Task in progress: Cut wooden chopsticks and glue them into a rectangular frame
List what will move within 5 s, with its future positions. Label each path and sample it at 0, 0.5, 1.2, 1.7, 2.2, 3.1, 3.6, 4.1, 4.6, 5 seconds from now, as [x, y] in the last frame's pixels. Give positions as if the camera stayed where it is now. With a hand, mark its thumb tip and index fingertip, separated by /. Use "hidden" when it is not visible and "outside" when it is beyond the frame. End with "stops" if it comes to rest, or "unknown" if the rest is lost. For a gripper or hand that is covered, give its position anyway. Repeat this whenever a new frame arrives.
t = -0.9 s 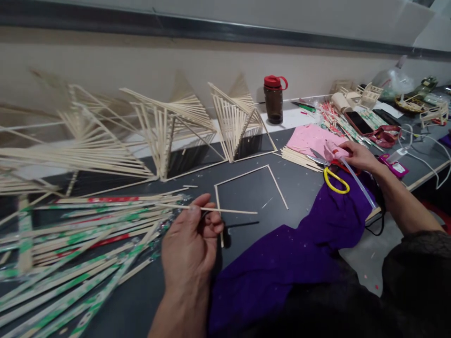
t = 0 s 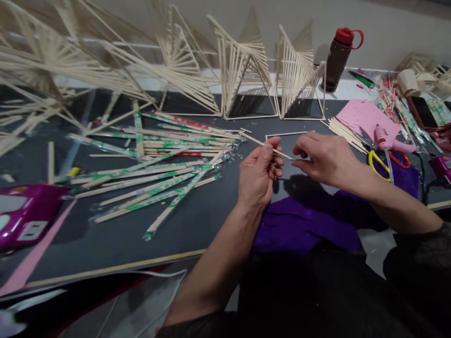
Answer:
bare wooden chopstick: [268, 146] [278, 151] [284, 152] [291, 171] [293, 179] [294, 180] stops
left hand: [274, 144]/[278, 141] [254, 174]/[254, 164] [278, 180]/[277, 183] [240, 167]/[234, 159] [265, 193]/[266, 187] [265, 188]/[265, 187] [264, 190]/[266, 187] [264, 189]/[266, 187] [267, 187]/[265, 189] [266, 187]/[263, 190]
right hand: [296, 159]/[295, 158] [296, 158]/[289, 157] [299, 161]/[296, 158] [303, 169]/[299, 171] [304, 175]/[302, 179] [304, 174]/[301, 182] [304, 175]/[301, 181] [304, 176]/[301, 182] [301, 177]/[299, 182] [306, 165]/[301, 168]

